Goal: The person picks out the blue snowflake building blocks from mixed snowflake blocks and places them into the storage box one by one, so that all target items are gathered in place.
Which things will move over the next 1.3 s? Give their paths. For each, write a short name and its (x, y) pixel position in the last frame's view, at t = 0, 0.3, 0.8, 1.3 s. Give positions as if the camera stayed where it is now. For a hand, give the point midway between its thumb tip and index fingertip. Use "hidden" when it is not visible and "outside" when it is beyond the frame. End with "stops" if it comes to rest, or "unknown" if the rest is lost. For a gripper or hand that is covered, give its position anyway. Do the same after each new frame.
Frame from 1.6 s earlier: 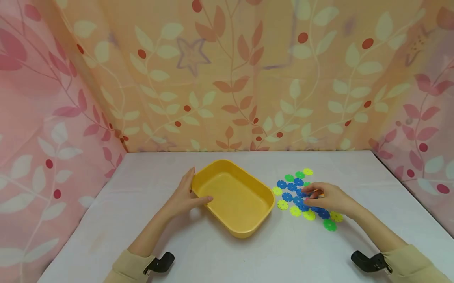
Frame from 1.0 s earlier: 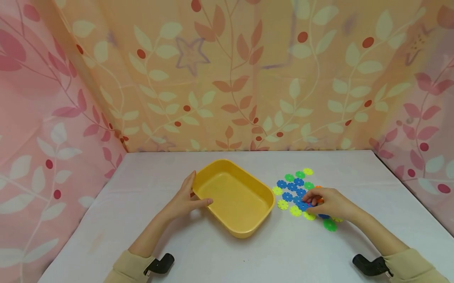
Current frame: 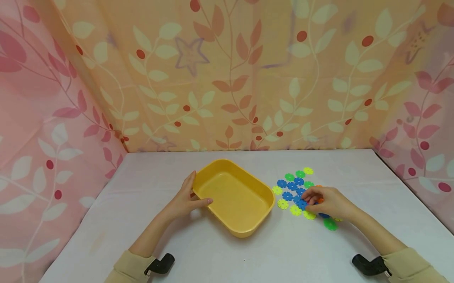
blue snowflake block: (302, 204) (301, 204) (270, 177) (213, 169)
right hand: (304, 206) (303, 204) (272, 178) (214, 170)

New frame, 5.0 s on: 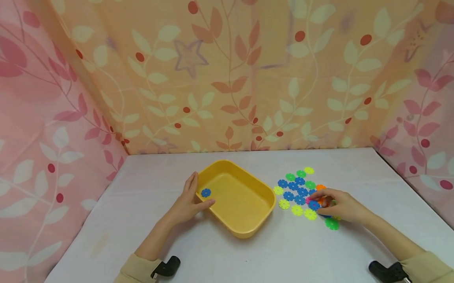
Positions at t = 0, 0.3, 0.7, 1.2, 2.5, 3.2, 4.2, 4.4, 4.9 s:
blue snowflake block: (314, 205) (313, 205) (312, 205) (312, 205) (281, 184) (222, 167) (214, 187) stops
right hand: (312, 207) (311, 207) (311, 207) (311, 207) (281, 186) (222, 168) (214, 187) stops

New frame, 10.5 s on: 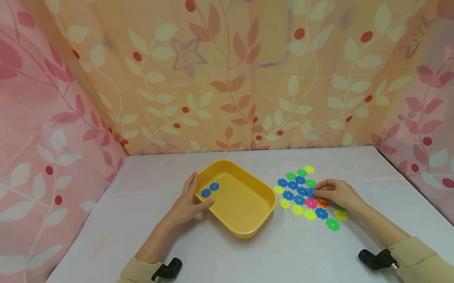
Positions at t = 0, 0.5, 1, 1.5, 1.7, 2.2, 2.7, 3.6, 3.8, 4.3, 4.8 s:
blue snowflake block: (311, 193) (290, 184) (236, 170) (216, 167) (216, 171) (219, 182) stops
right hand: (314, 192) (292, 180) (239, 168) (219, 166) (217, 171) (220, 180) (224, 181) (220, 181) stops

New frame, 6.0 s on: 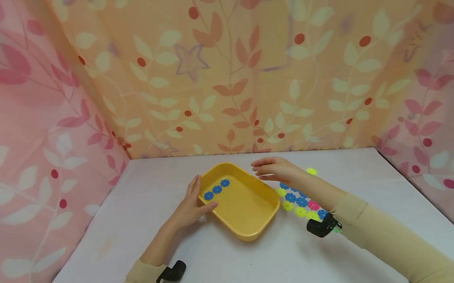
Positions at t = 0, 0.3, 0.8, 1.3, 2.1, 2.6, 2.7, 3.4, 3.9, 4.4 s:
blue snowflake block: (304, 195) (304, 195) (304, 195) (304, 195) (302, 190) (279, 180) (271, 178) (217, 186) (213, 197) (219, 207)
right hand: (254, 168) (287, 178) (310, 193) (308, 196) (306, 193) (283, 182) (274, 180) (221, 185) (217, 197) (218, 205)

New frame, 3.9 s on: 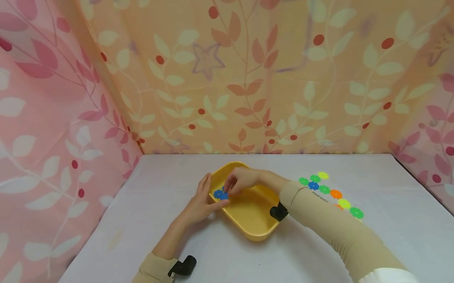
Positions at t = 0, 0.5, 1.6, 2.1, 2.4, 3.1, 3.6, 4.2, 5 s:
blue snowflake block: (223, 196) (229, 206) stops
right hand: (227, 196) (228, 204) (229, 204) (228, 193) (239, 172) (312, 190) (315, 205) stops

